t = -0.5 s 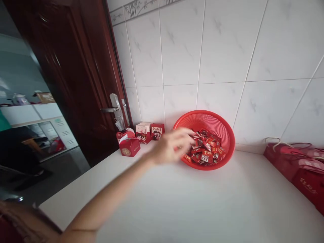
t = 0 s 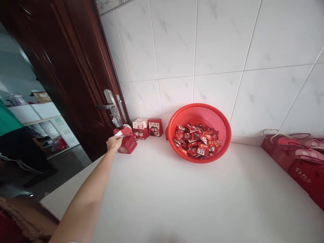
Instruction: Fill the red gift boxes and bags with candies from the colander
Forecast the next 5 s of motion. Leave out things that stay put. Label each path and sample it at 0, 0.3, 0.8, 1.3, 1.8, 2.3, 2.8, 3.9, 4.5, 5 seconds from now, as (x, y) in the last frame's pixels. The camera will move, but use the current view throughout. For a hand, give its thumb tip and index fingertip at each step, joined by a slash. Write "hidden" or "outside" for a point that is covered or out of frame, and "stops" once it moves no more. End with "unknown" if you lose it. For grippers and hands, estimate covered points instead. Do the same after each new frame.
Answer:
red gift box with gold round emblem: (132, 145) (136, 147) (202, 194) (204, 188) (202, 189) (193, 183) (192, 177) stops
handful of red wrapped candies: hidden hidden hidden hidden hidden hidden hidden hidden (199, 128) (213, 126)

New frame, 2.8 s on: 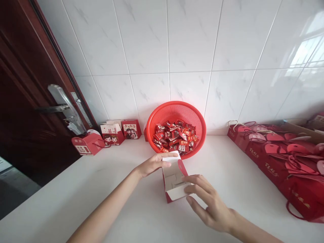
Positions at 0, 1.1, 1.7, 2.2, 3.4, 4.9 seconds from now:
red plastic colander of candies: (176, 130) (176, 130) (176, 130) (176, 130) (176, 130) (176, 143)
handful of red wrapped candies: hidden hidden (179, 128) (190, 124) (183, 131) (205, 125)
left hand: (173, 166)/(179, 157) (157, 125)/(159, 125) (164, 125)/(168, 133) (159, 146)/(165, 139) (168, 126)/(167, 126) (154, 134)/(150, 129)
right hand: (191, 197)/(185, 199) (180, 128)/(181, 128) (177, 128)/(179, 128) (188, 123)/(187, 125) (178, 127)/(176, 128) (201, 118)/(203, 121)

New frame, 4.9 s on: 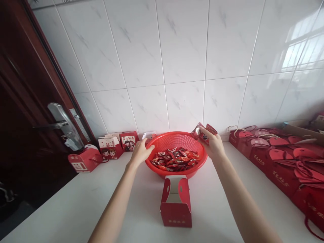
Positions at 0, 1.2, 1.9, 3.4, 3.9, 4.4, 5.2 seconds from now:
red plastic colander of candies: (176, 154) (178, 143) (179, 157) stops
handful of red wrapped candies: (204, 133) (206, 134) (207, 128) (193, 137) (188, 138) (184, 139) (184, 139)
left hand: (153, 146)/(148, 140) (163, 146)/(164, 144) (177, 175)/(191, 191) (164, 142)/(164, 142) (177, 144)/(173, 135) (177, 143)/(174, 136) (177, 146)/(175, 137)
right hand: (199, 127)/(201, 129) (205, 130)/(209, 137) (206, 124)/(207, 127) (187, 131)/(189, 133) (182, 132)/(183, 135) (176, 139)/(177, 138) (176, 139)/(177, 138)

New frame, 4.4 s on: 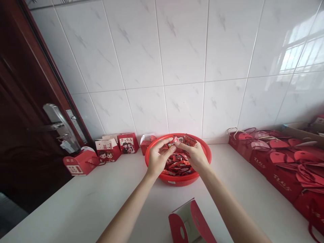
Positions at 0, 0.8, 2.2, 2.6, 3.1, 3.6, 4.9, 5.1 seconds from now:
red plastic colander of candies: (178, 160) (178, 160) (177, 144) stops
handful of red wrapped candies: (183, 142) (183, 142) (210, 136) (208, 135) (197, 137) (186, 140) (191, 138) (190, 138)
left hand: (176, 146)/(173, 139) (177, 149)/(175, 139) (151, 142)/(152, 141) (152, 141)/(151, 138) (167, 141)/(166, 136) (178, 144)/(177, 144) (166, 163)/(171, 164) (173, 149)/(173, 143)
right hand: (175, 142)/(177, 141) (175, 142)/(176, 141) (203, 133)/(206, 135) (201, 133)/(203, 134) (187, 136)/(190, 134) (177, 142)/(177, 138) (181, 137)/(183, 136) (181, 137)/(181, 136)

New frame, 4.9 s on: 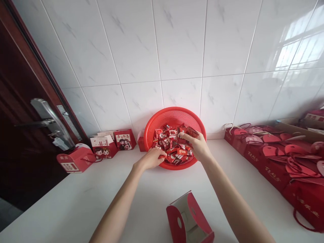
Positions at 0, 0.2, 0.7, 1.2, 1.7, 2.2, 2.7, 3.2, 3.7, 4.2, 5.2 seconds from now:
red gift box with gold round emblem: (189, 219) (189, 219) (189, 219) (189, 219) (189, 219) (182, 221) (181, 202) (181, 186) (181, 184) (180, 186) (175, 182)
handful of red wrapped candies: (188, 134) (187, 134) (184, 137) (183, 137) (187, 133) (191, 132) (178, 147) (170, 162) (179, 160) (176, 163) (178, 162)
left hand: (163, 159)/(168, 160) (170, 144)/(170, 139) (172, 139)/(171, 136) (169, 136)/(168, 135) (176, 150)/(173, 150) (176, 207)/(186, 211) unknown
right hand: (178, 133)/(180, 132) (178, 132)/(178, 132) (175, 141)/(175, 132) (176, 143)/(174, 132) (177, 139)/(177, 130) (181, 137)/(181, 127) (177, 158)/(172, 148) (172, 176)/(166, 162) (179, 171)/(179, 166) (173, 174)/(180, 166) (180, 168)/(180, 164)

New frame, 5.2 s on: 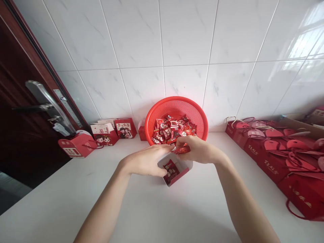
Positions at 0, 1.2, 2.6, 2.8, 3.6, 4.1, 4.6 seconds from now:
red gift box with gold round emblem: (175, 169) (173, 173) (172, 176) (173, 176) (175, 174) (175, 175) (180, 175)
handful of red wrapped candies: (178, 151) (171, 170) (173, 174) (173, 174) hidden hidden hidden
left hand: (166, 172)/(177, 161) (162, 177)/(177, 153) (167, 169)/(178, 151) (169, 163)/(177, 151) (178, 164)/(173, 168) (173, 172)/(171, 163) (178, 182)/(181, 163)
right hand: (180, 157)/(180, 153) (181, 168)/(173, 170) (182, 174)/(171, 170) (187, 176)/(189, 183) (180, 165)/(181, 149) (177, 165)/(178, 162) (183, 168)/(180, 165)

